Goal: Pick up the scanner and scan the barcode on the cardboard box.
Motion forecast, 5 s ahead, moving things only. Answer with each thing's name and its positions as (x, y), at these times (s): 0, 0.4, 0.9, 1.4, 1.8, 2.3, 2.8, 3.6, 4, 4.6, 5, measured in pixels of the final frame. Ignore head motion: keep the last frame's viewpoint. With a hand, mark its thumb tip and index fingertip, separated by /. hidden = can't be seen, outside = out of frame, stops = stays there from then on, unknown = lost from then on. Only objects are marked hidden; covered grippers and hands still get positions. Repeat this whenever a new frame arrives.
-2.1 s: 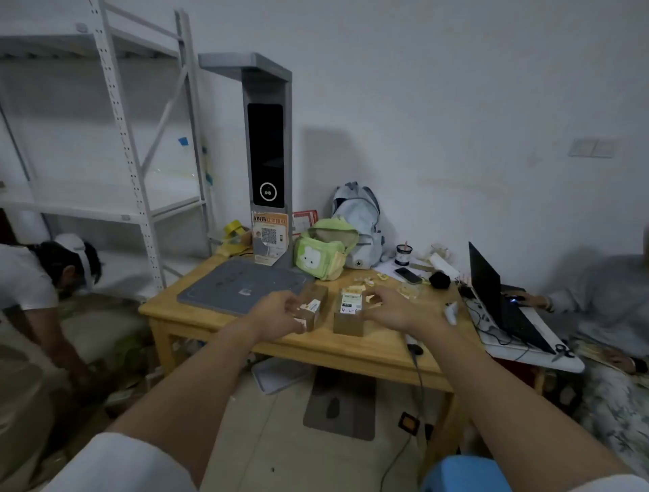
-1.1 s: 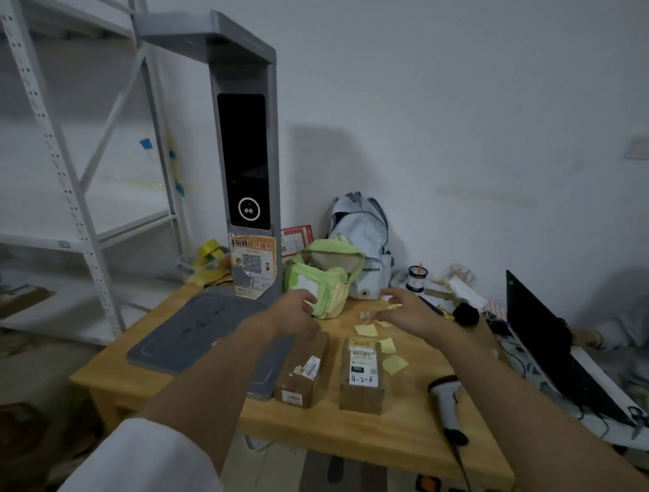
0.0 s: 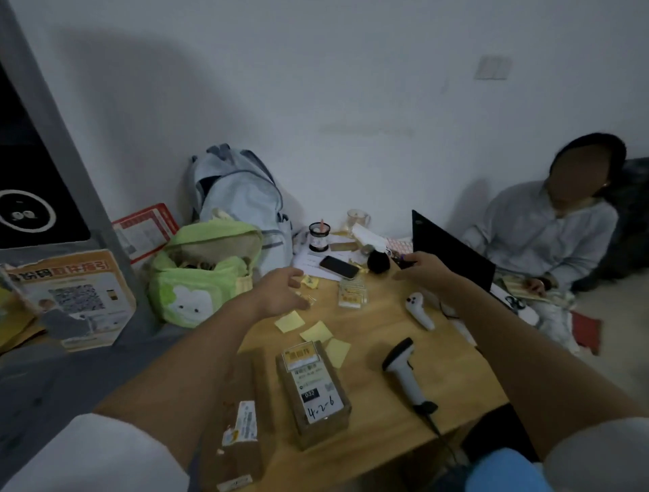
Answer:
handheld barcode scanner: (407, 376) (407, 376) (408, 378) (404, 380) (370, 363) (338, 354) (334, 351) (329, 351) (325, 329) (382, 324) (405, 345)
left hand: (312, 306)/(300, 270) (346, 327)/(333, 297) (304, 363)/(297, 346) (306, 366)/(297, 358) (309, 363)/(308, 363) (280, 350)/(278, 353) (274, 346)/(270, 344) (261, 358)/(260, 366) (272, 338)/(271, 339) (284, 346)/(283, 346) (285, 357)/(286, 360)
right hand: (391, 275)/(400, 261) (399, 329)/(413, 318) (396, 359)/(414, 363) (395, 378)/(398, 377) (362, 361)/(365, 364) (326, 351)/(330, 359) (322, 346)/(330, 362) (310, 351)/(313, 355) (306, 328)/(312, 335) (355, 333)/(372, 315) (381, 350)/(397, 339)

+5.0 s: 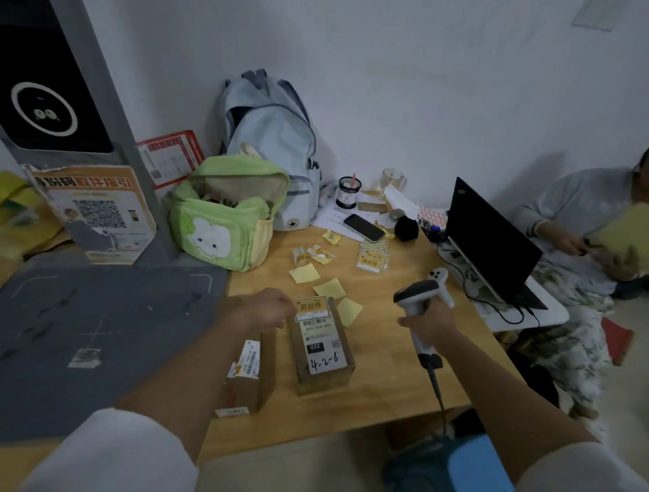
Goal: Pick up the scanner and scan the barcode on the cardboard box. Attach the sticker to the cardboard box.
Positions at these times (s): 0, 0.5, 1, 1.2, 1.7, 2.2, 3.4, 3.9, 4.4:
handheld barcode scanner: (420, 318) (420, 362) (412, 379) stops
yellow and white return sticker: (370, 261) (370, 261) (370, 261) (370, 261) (370, 261) (370, 261) (364, 265) (354, 244) (335, 223)
left hand: (296, 306)/(295, 309) (287, 324)/(288, 323) (290, 338)/(292, 335) (289, 331)/(292, 331) (280, 304)/(287, 306) (280, 280)/(283, 278) (302, 267)/(303, 268) (322, 239)/(327, 239) (331, 218)/(329, 221)
right hand: (396, 319)/(414, 310) (399, 362)/(414, 355) (398, 359)/(414, 364) (393, 356)/(420, 361) (388, 314)/(396, 313) (360, 278)/(358, 281) (376, 264)/(375, 261) (362, 244)/(349, 243) (343, 233)/(333, 231)

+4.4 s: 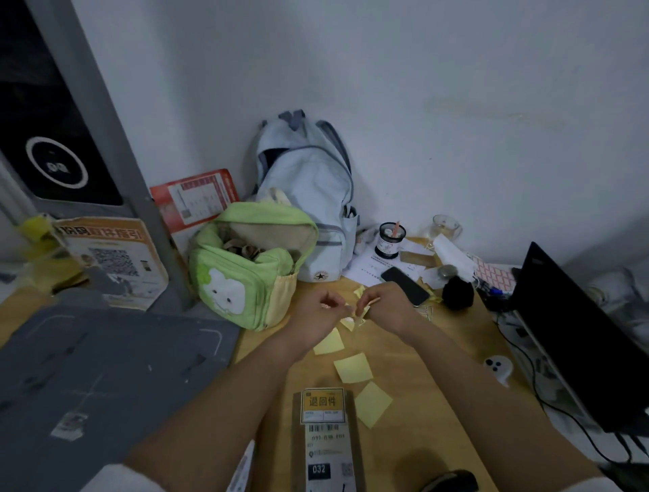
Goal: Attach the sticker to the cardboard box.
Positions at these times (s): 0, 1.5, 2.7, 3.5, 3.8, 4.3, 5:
yellow and white return sticker: (358, 309) (363, 306) (361, 267) (424, 282) (413, 297) (403, 320) (371, 312)
pale yellow sticker backing paper: hidden hidden (355, 264) (260, 257) hidden hidden hidden
left hand: (353, 304)/(350, 306) (366, 303)/(364, 312) (347, 268)/(350, 271) (275, 273)/(273, 279) (302, 300)/(304, 305) (361, 331)/(366, 320) (363, 299)/(367, 315)
right hand: (369, 318)/(355, 318) (377, 304)/(381, 314) (379, 265)/(374, 275) (437, 272)/(433, 285) (428, 291)/(424, 301) (417, 311)/(415, 321) (383, 290)/(375, 305)

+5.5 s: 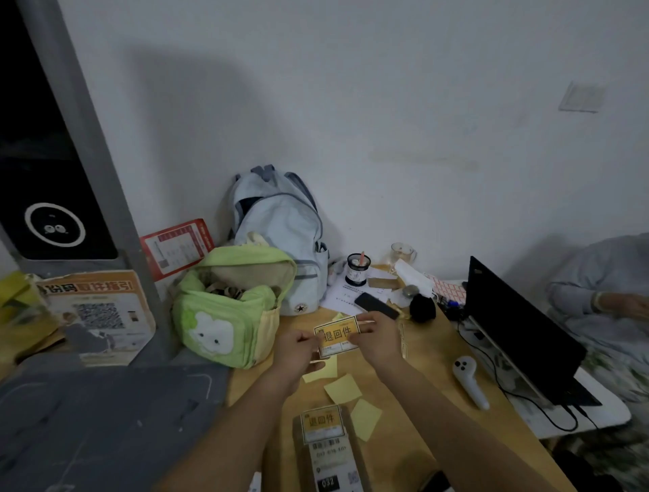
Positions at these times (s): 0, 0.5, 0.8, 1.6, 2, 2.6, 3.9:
yellow and white return sticker: (338, 336) (317, 348) (315, 348) (314, 335) (289, 342) (260, 367) (281, 410)
left hand: (323, 334)/(319, 341) (303, 351)/(301, 351) (310, 361)/(301, 351) (295, 372)/(289, 358) (269, 352)/(269, 341) (252, 369)/(241, 374) (270, 422)/(265, 424)
right hand: (347, 340)/(354, 323) (330, 344)/(331, 342) (334, 340)/(332, 339) (330, 338)/(328, 327) (307, 340)/(302, 330) (276, 369)/(278, 360) (293, 405)/(294, 397)

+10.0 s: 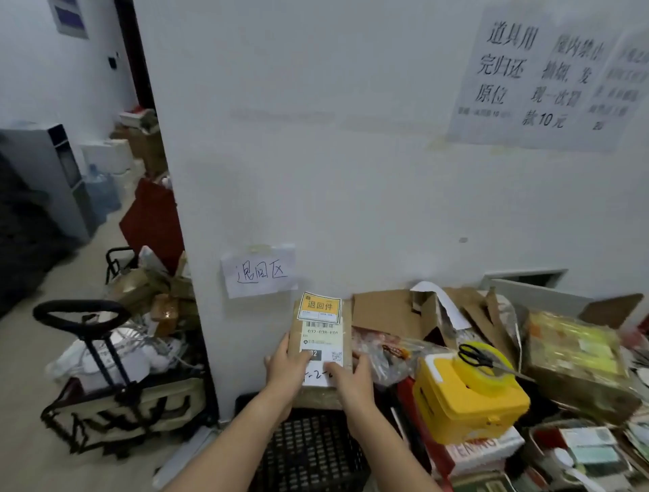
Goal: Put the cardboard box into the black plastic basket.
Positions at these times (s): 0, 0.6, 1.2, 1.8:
cardboard box marked 4-2-6: (319, 347) (287, 344) (274, 411) (265, 438)
yellow and white return sticker: (319, 308) (285, 321) (269, 390) (260, 420)
left hand: (307, 355)/(308, 329) (281, 355)/(280, 343) (265, 431)/(260, 423) (263, 455)/(260, 446)
right hand: (324, 367)/(340, 353) (289, 358)/(301, 351) (290, 428)/(284, 412) (279, 458)/(273, 444)

